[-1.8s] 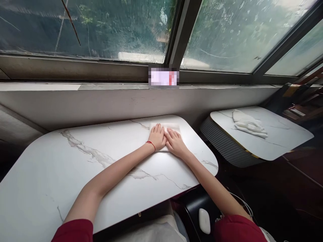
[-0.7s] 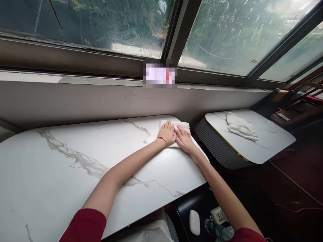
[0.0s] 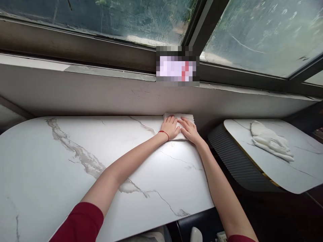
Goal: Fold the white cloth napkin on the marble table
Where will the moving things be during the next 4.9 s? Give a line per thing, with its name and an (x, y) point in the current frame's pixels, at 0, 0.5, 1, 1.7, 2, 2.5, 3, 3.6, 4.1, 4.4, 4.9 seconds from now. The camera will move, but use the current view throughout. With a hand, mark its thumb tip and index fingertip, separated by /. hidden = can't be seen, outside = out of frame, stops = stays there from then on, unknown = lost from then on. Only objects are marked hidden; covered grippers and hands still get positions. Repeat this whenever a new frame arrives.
folded white cloth napkin: (179, 126) (179, 126) (197, 157) (182, 136) (171, 126) (167, 143) (170, 172) (163, 150) (144, 127) (145, 130) (136, 175)
left hand: (178, 126)/(176, 119) (178, 128)/(176, 120) (196, 161)/(195, 148) (181, 138)/(179, 128) (168, 126)/(169, 121) (163, 145)/(165, 134) (167, 176)/(168, 159) (159, 152)/(158, 140) (141, 129)/(140, 123) (143, 132)/(142, 127) (128, 175)/(131, 159)
right hand: (181, 128)/(176, 120) (181, 129)/(176, 122) (197, 166)/(195, 151) (182, 141)/(179, 131) (169, 129)/(170, 121) (165, 148)/(165, 137) (168, 184)/(169, 166) (160, 157)/(161, 143) (143, 132)/(142, 123) (145, 136)/(144, 129) (136, 175)/(136, 172)

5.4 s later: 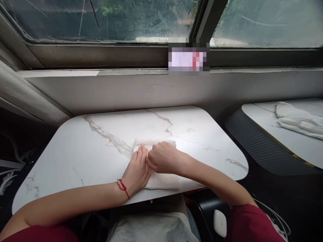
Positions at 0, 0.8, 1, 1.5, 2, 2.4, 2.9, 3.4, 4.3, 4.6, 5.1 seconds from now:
folded white cloth napkin: (155, 163) (128, 122) (128, 122) (122, 129) (79, 180) (63, 176) (92, 129) (96, 128) (105, 183) (109, 167) (121, 139)
left hand: (148, 167)/(149, 152) (122, 124)/(122, 117) (123, 125)/(122, 117) (119, 133)/(116, 127) (76, 187)/(68, 171) (52, 181)/(50, 166) (83, 132)/(84, 125) (88, 131)/(89, 124) (104, 190)/(99, 171) (104, 173)/(100, 160) (116, 142)/(112, 134)
right hand: (151, 158)/(154, 161) (124, 124)/(124, 120) (125, 124)/(122, 116) (120, 133)/(115, 125) (75, 186)/(68, 172) (53, 183)/(50, 168) (86, 133)/(84, 125) (90, 131)/(88, 123) (104, 193)/(97, 174) (106, 177)/(101, 160) (117, 143)/(114, 133)

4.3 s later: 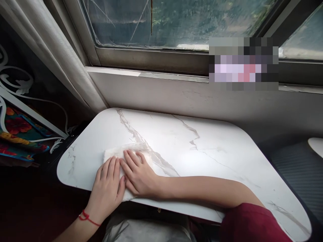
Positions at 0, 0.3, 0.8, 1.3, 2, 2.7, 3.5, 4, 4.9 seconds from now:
folded white cloth napkin: (125, 171) (130, 158) (144, 135) (153, 125) (158, 121) (160, 135) (172, 154) (178, 126) (181, 125)
left hand: (122, 177)/(122, 158) (125, 162)/(124, 149) (140, 137)/(138, 128) (149, 127)/(148, 119) (153, 123)/(153, 115) (155, 138)/(154, 128) (165, 159)/(168, 145) (174, 129)/(173, 120) (177, 127)/(176, 118)
right hand: (122, 180)/(120, 160) (126, 166)/(125, 149) (141, 138)/(139, 128) (151, 127)/(149, 119) (156, 122)/(153, 115) (158, 138)/(155, 128) (164, 163)/(165, 146) (175, 130)/(174, 121) (180, 128)/(178, 120)

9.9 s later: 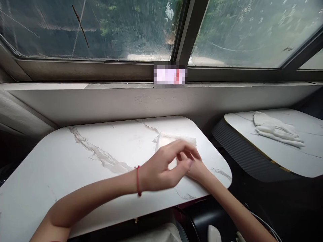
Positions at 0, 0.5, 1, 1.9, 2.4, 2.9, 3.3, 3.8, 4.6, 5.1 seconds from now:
folded white cloth napkin: (177, 151) (187, 157) (186, 128) (192, 149) (178, 150) (159, 129) (157, 127) (163, 166) (129, 144) (126, 134)
left hand: (190, 160)/(198, 159) (187, 162)/(184, 147) (186, 132)/(183, 122) (193, 154)/(192, 141) (177, 157)/(177, 142) (159, 133)/(158, 123) (156, 131)/(156, 122) (154, 170)/(158, 158) (134, 151)/(131, 141) (125, 138)/(124, 129)
right hand: (177, 157)/(171, 144) (188, 159)/(182, 147) (186, 128)/(181, 121) (193, 151)/(189, 138) (179, 152)/(175, 140) (160, 130)/(157, 122) (159, 129)/(157, 125) (158, 157)/(157, 161) (125, 139)/(123, 136) (122, 130)/(122, 131)

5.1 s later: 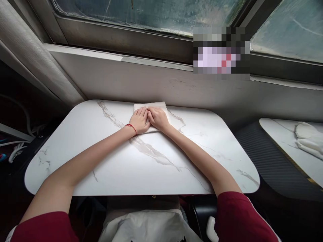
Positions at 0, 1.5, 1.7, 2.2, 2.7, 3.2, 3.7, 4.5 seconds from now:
folded white cloth napkin: (150, 116) (137, 141) (126, 157) (119, 121) (123, 109) (124, 109) (117, 115) (61, 164)
left hand: (149, 120)/(148, 110) (132, 147)/(130, 131) (119, 168)/(117, 148) (114, 128)/(113, 116) (121, 113)/(120, 105) (120, 113)/(119, 105) (112, 119)/(111, 114) (58, 165)/(56, 154)
right hand: (148, 111)/(146, 112) (130, 142)/(126, 129) (115, 165)/(111, 146) (113, 124)/(110, 115) (120, 109)/(115, 104) (120, 109)/(115, 104) (113, 115)/(107, 110) (70, 170)/(60, 158)

